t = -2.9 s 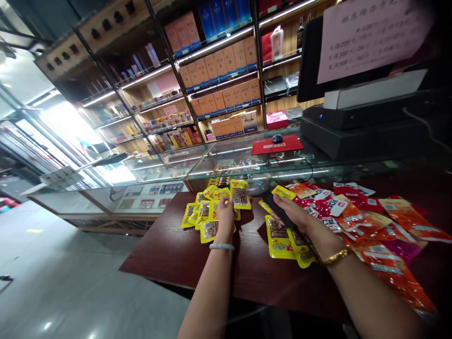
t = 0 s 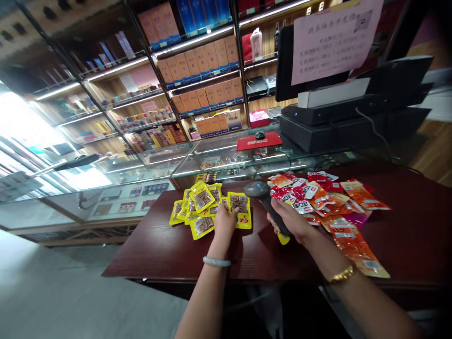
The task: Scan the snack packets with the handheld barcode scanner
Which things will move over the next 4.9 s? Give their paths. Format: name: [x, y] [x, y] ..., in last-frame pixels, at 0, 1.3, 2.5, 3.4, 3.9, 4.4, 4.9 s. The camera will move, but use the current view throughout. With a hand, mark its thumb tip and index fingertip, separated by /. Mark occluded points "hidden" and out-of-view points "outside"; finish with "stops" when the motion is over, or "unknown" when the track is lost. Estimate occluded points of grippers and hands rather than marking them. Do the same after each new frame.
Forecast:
black handheld barcode scanner: [269, 204] [311, 224] [327, 246] [448, 303] [359, 219] [290, 184] [288, 187]
yellow snack packet: [239, 209] [229, 213] hidden hidden hidden hidden hidden
yellow snack packet: [283, 234] [284, 220] [222, 213] stops
orange snack packet: hidden hidden hidden [341, 198] [276, 188] [255, 184] [261, 185]
left hand: [236, 209]/[229, 210] [288, 220]/[269, 209] [265, 212]/[260, 202] [338, 232]/[342, 228] [271, 189]/[264, 187] [254, 188]/[247, 186] [258, 192]/[252, 188]
right hand: [270, 197]/[271, 211] [320, 221]/[310, 234] [336, 244]/[326, 258] outside/[436, 312] [371, 213]/[360, 234] [291, 176]/[292, 192] [292, 181]/[293, 195]

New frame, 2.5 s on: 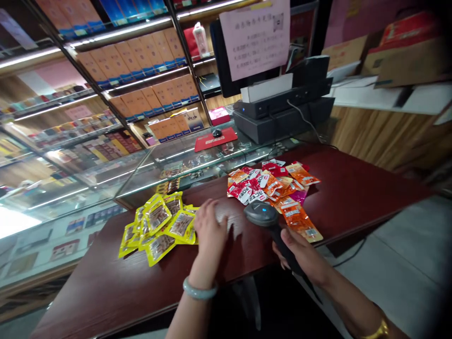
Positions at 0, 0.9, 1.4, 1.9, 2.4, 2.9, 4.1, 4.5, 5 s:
black handheld barcode scanner: [277, 234] [358, 252] [293, 203] [241, 182] [242, 184] [246, 180] [243, 185] stops
orange snack packet: hidden [286, 185] [226, 190] [207, 187] [216, 186] [201, 197] stops
red and white snack packet: hidden hidden hidden hidden hidden [235, 187] [205, 187] [193, 191] [193, 191]
red and white snack packet: hidden hidden hidden hidden hidden [243, 196] [243, 196] [243, 196] [229, 196]
left hand: [224, 214]/[218, 205] [287, 215]/[290, 211] [229, 188]/[222, 188] [215, 191]/[207, 190] [219, 194]/[213, 191] [236, 192]/[225, 186] [190, 191]/[192, 191] [222, 191]/[217, 193] [214, 190]/[215, 194]
right hand: [281, 230]/[278, 244] [367, 249]/[353, 262] [298, 197]/[296, 216] [239, 174]/[244, 189] [242, 177]/[247, 190] [246, 173]/[250, 185] [243, 180]/[249, 192] stops

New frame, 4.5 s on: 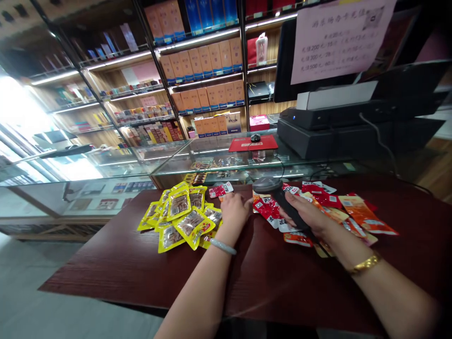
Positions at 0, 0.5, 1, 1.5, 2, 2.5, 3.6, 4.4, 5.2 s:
black handheld barcode scanner: [281, 199] [280, 200] [279, 202] [283, 197] [283, 195] [285, 193] [280, 201] [287, 194] [298, 189]
red and white snack packet: [268, 212] [254, 206] hidden hidden hidden hidden hidden hidden hidden
orange snack packet: hidden hidden [259, 206] [260, 204] [245, 194] [224, 183] hidden hidden hidden
red and white snack packet: [286, 222] [286, 222] [286, 222] [286, 222] [286, 222] [286, 222] [240, 196] [221, 189] [222, 186]
left hand: [249, 198]/[242, 198] [240, 194]/[240, 199] unknown
right hand: [284, 191]/[286, 207] [283, 193]/[285, 209] [283, 195]/[284, 211] [286, 190]/[287, 205] [287, 190]/[288, 205] [290, 188]/[290, 203] [284, 195]/[283, 209] [291, 188]/[291, 203] [305, 178]/[299, 196]

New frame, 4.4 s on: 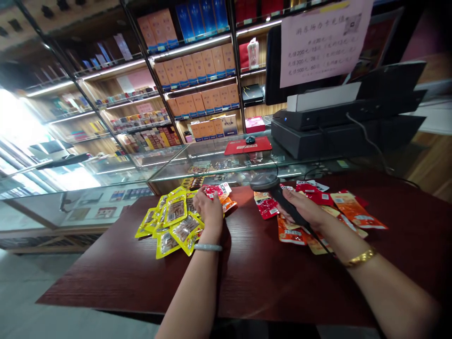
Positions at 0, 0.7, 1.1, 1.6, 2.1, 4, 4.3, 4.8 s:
black handheld barcode scanner: [279, 195] [289, 189] [281, 192] [230, 195] [226, 187] [275, 204] [292, 193] [286, 195]
orange snack packet: [261, 197] [263, 188] [251, 189] [236, 203] hidden [222, 189] [211, 192] [211, 192]
red and white snack packet: [268, 208] [268, 208] [268, 208] [268, 208] [268, 208] [268, 208] [268, 208] [251, 190]
left hand: [215, 194]/[207, 188] [268, 195]/[253, 192] [253, 190]/[248, 188] [236, 190]/[239, 200] unknown
right hand: [282, 189]/[284, 203] [295, 178]/[291, 196] [287, 185]/[286, 203] [223, 181]/[232, 198] [221, 175]/[229, 192] [277, 197]/[277, 213] [292, 183]/[292, 200] [286, 188]/[289, 204]

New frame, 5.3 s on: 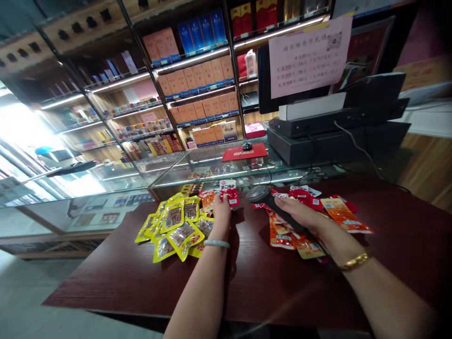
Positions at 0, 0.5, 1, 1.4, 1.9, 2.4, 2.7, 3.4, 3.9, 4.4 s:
black handheld barcode scanner: [272, 203] [285, 194] [294, 191] [289, 190] [276, 199] [277, 200] [275, 202] [274, 202] [269, 207] [271, 206]
red and white snack packet: [228, 193] [218, 212] [218, 212] [218, 212] [218, 212] hidden hidden hidden hidden hidden
red and white snack packet: hidden [263, 199] [264, 190] [261, 192] [247, 198] [219, 205] [222, 209] [222, 209] hidden hidden
red and white snack packet: hidden [257, 226] [257, 226] [257, 226] [257, 226] [257, 226] [261, 228] [263, 235] [236, 197] [222, 196]
left hand: [224, 196]/[224, 196] [257, 196]/[250, 194] [270, 194]/[261, 192] [256, 191]/[253, 194] [240, 195]/[237, 201] [246, 208]/[238, 204] [253, 220]/[244, 215] [263, 230]/[256, 222] [231, 195]/[233, 194] [221, 194]/[216, 188]
right hand: [273, 197]/[277, 212] [286, 186]/[290, 203] [290, 183]/[292, 197] [289, 184]/[291, 199] [278, 194]/[280, 207] [278, 193]/[279, 206] [276, 196]/[279, 209] [275, 197]/[279, 211] [271, 202]/[276, 215] [273, 201]/[277, 215]

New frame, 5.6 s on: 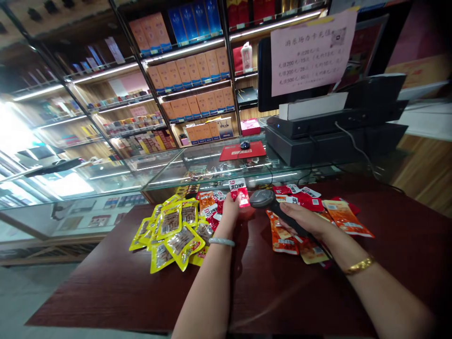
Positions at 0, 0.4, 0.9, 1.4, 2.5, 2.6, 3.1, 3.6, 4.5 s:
black handheld barcode scanner: [276, 209] [293, 201] [328, 220] [337, 233] [276, 248] [278, 251] [304, 264] [281, 271] [303, 274]
red and white snack packet: [239, 194] [227, 196] [228, 198] [228, 198] hidden hidden hidden hidden hidden
red and white snack packet: [286, 190] [286, 190] [295, 184] [296, 186] [244, 208] [240, 208] [222, 212] stops
orange snack packet: hidden hidden hidden hidden [256, 253] [256, 253] [264, 231] [251, 222] [200, 227]
orange snack packet: hidden hidden hidden hidden hidden hidden [260, 263] [260, 263] [260, 249]
left hand: [239, 196]/[239, 195] [223, 201]/[219, 197] [281, 187]/[281, 186] [282, 189]/[280, 186] [239, 201]/[240, 203] [234, 201]/[234, 202] [268, 234]/[259, 221] [253, 213]/[249, 213] [261, 239]/[256, 230]
right hand: [279, 204]/[282, 217] [298, 194]/[300, 213] [335, 213]/[333, 232] [345, 225]/[339, 243] [280, 244]/[274, 256] [284, 246]/[279, 260] [309, 260]/[304, 274] [288, 270]/[287, 288] [310, 273]/[309, 294]

